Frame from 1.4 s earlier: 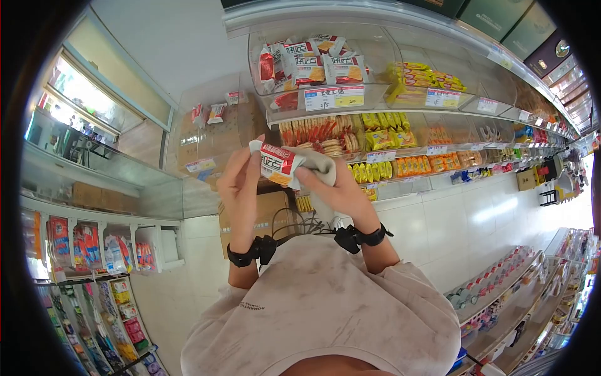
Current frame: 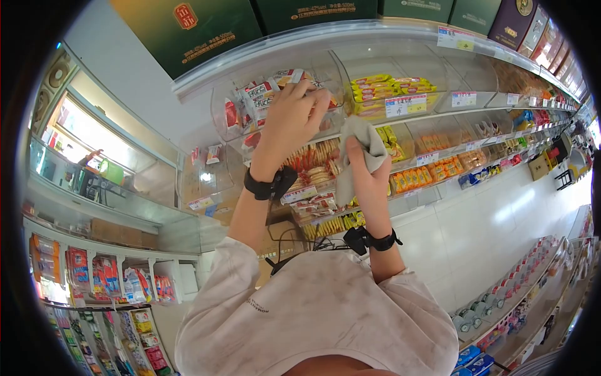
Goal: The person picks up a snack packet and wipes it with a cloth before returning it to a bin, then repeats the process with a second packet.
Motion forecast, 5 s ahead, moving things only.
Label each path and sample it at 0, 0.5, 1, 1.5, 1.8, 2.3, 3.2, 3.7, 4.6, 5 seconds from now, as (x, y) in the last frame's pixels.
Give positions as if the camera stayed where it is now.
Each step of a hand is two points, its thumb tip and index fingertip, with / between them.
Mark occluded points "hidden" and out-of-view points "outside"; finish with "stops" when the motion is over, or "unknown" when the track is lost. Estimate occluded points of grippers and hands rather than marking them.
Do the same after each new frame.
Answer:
gray wiping cloth: (361, 150) (287, 103) (293, 126) (332, 192) (330, 191) (332, 193) (283, 206) (263, 192) (267, 185) (279, 166)
red and white snack packet: (223, 140) (223, 140) (223, 140) (226, 139) hidden hidden (201, 168) (237, 204) (253, 191) (255, 184)
left hand: (322, 102)/(322, 92) (224, 147)/(236, 142) (217, 149)/(221, 146) (231, 140)/(232, 133) (233, 137)/(229, 133) (233, 148)/(228, 147) (204, 171)/(194, 165) (245, 211)/(227, 192) (251, 200)/(254, 180) (237, 187)/(246, 177)
right hand: (350, 141)/(351, 125) (279, 104)/(290, 93) (296, 119)/(287, 103) (335, 181)/(328, 167) (333, 180)/(325, 165) (332, 185)/(324, 173) (282, 195)/(281, 193) (250, 194)/(250, 177) (265, 179)/(260, 154) (268, 171)/(269, 157)

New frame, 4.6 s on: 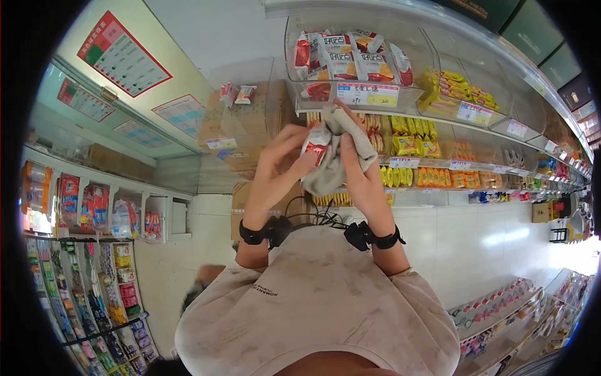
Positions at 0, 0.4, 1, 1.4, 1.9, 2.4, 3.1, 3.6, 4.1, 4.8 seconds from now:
gray wiping cloth: (340, 146) (356, 128) (341, 134) (323, 135) (342, 128) (341, 131) (310, 146) (246, 172) (217, 182) (269, 158)
red and white snack packet: (316, 147) (317, 139) (304, 144) (291, 135) (306, 135) (317, 150) (280, 143) (227, 159) (203, 190) (249, 184)
left hand: (316, 157)/(321, 135) (301, 137)/(310, 128) (302, 146)/(292, 125) (287, 128)/(277, 116) (301, 135)/(283, 114) (329, 173)/(314, 127) (280, 163)/(270, 139) (219, 170)/(239, 154) (206, 196)/(217, 183) (227, 177)/(243, 172)
right hand: (341, 138)/(339, 108) (345, 130)/(343, 114) (329, 124)/(331, 104) (329, 130)/(317, 123) (323, 140)/(326, 129) (341, 142)/(324, 119) (303, 141)/(295, 133) (245, 176)/(238, 149) (209, 180)/(212, 181) (263, 156)/(272, 145)

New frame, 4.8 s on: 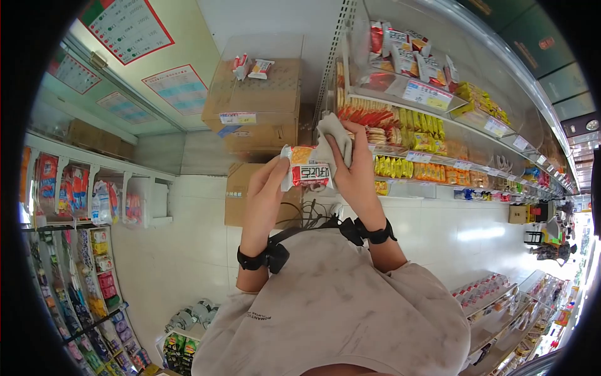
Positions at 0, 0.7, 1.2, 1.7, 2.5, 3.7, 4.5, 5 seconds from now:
gray wiping cloth: (333, 141) (402, 158) (450, 160) (400, 166) (454, 74) (361, 113) (277, 62) (260, 49)
red and white snack packet: (308, 167) (363, 150) (381, 157) (371, 141) (411, 41) hidden hidden hidden
left hand: (281, 158)/(297, 153) (362, 132)/(367, 138) (396, 144)/(390, 138) (393, 135)/(388, 138) (420, 74)/(421, 48) (301, 95)/(301, 93) (251, 56)/(257, 64) (246, 51)/(253, 56)
right hand: (329, 138)/(336, 128) (395, 154)/(391, 161) (476, 165)/(458, 141) (394, 174)/(397, 146) (450, 76)/(463, 67) (365, 112)/(376, 97) (277, 52)/(276, 54) (257, 49)/(262, 45)

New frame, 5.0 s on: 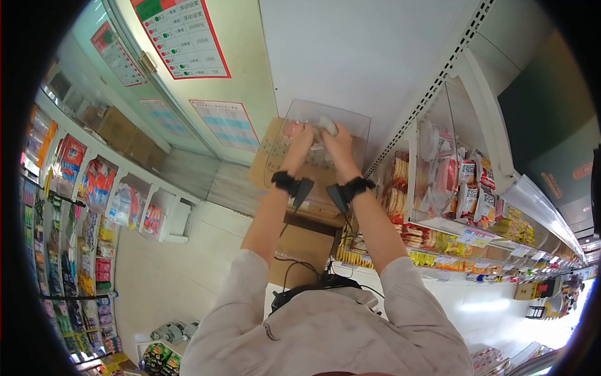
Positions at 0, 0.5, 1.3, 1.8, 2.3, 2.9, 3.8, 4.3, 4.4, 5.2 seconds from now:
gray wiping cloth: (326, 128) (319, 182) (290, 272) (381, 274) (416, 312) (431, 302) (371, 275) (340, 281) (330, 289) (315, 300)
red and white snack packet: (315, 137) (282, 188) (262, 245) (308, 283) (387, 291) (408, 291) (355, 280) (312, 273) (305, 275) (294, 271)
left hand: (310, 124)/(315, 129) (259, 188)/(270, 182) (243, 269)/(250, 251) (291, 311)/(297, 287) (389, 323)/(388, 301) (418, 314)/(410, 301) (363, 310)/(356, 284) (309, 304)/(293, 281) (303, 301)/(289, 279) (283, 295)/(288, 269)
right hand: (323, 128)/(328, 122) (325, 174)/(318, 168) (278, 272)/(283, 252) (405, 278)/(399, 255) (413, 315)/(412, 293) (430, 305)/(422, 292) (383, 276)/(360, 265) (339, 283)/(332, 267) (326, 290)/(322, 274) (316, 295)/(300, 288)

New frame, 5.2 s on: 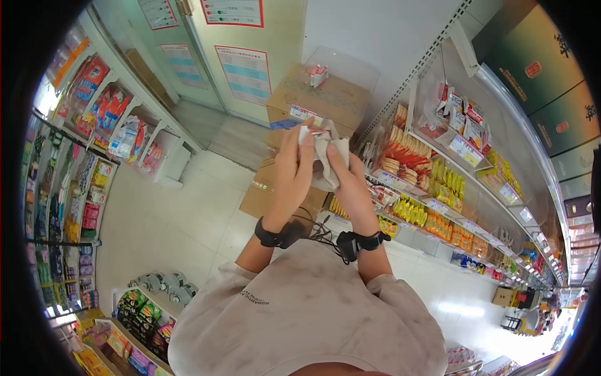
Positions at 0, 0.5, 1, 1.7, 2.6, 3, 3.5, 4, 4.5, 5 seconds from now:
gray wiping cloth: (332, 158) (375, 161) (365, 170) (350, 164) (392, 160) (441, 168) (486, 176) (497, 141) (474, 131) (397, 130)
red and white snack packet: (313, 138) (351, 145) (343, 167) (329, 162) (374, 154) (426, 157) (478, 161) (477, 110) hidden hidden
left hand: (307, 136)/(312, 124) (338, 138)/(343, 127) (346, 165)/(354, 155) (318, 162)/(317, 149) (372, 148)/(370, 148) (429, 158)/(427, 153) (470, 166)/(480, 153) (474, 114)/(482, 107) (457, 125)/(465, 113) (314, 97)/(311, 89)
right hand: (335, 146)/(318, 149) (376, 158)/(366, 149) (361, 174)/(363, 164) (345, 161)/(340, 159) (393, 157)/(391, 148) (438, 168)/(447, 155) (480, 176)/(489, 163) (495, 140)/(499, 135) (480, 126)/(482, 116) (410, 129)/(404, 120)

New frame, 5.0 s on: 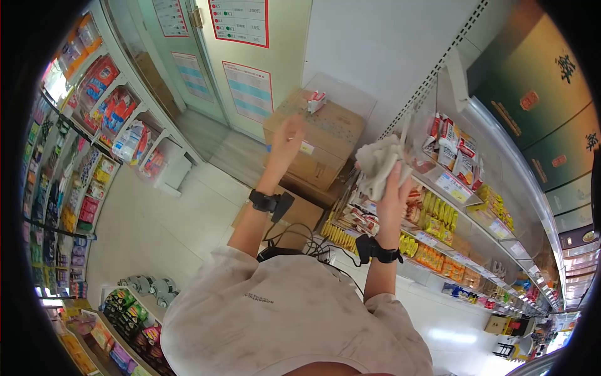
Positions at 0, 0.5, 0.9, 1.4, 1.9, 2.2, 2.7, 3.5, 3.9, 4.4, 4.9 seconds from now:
gray wiping cloth: (380, 165) (351, 160) (363, 162) (361, 138) (321, 153) (332, 154) (343, 176) (308, 194) (346, 189) (384, 202) (408, 204)
red and white snack packet: (314, 100) (317, 97) (320, 99) (338, 129) (306, 139) (306, 151) (321, 167) (292, 194) (302, 188) (362, 199) (382, 208)
left hand: (304, 127)/(302, 118) (324, 100)/(320, 101) (328, 102)/(321, 96) (337, 128)/(336, 117) (311, 137)/(313, 136) (310, 144)/(320, 152) (325, 166)/(325, 164) (279, 176)/(285, 182) (288, 174)/(295, 178) (363, 190)/(355, 178) (402, 219)/(401, 207)
right hand: (393, 165)/(389, 155) (368, 151)/(354, 149) (377, 154)/(366, 151) (370, 131)/(357, 129) (319, 153)/(323, 136) (334, 155)/(340, 138) (342, 166)/(338, 163) (301, 189)/(301, 191) (349, 183)/(344, 177) (372, 205)/(374, 193) (417, 198)/(399, 195)

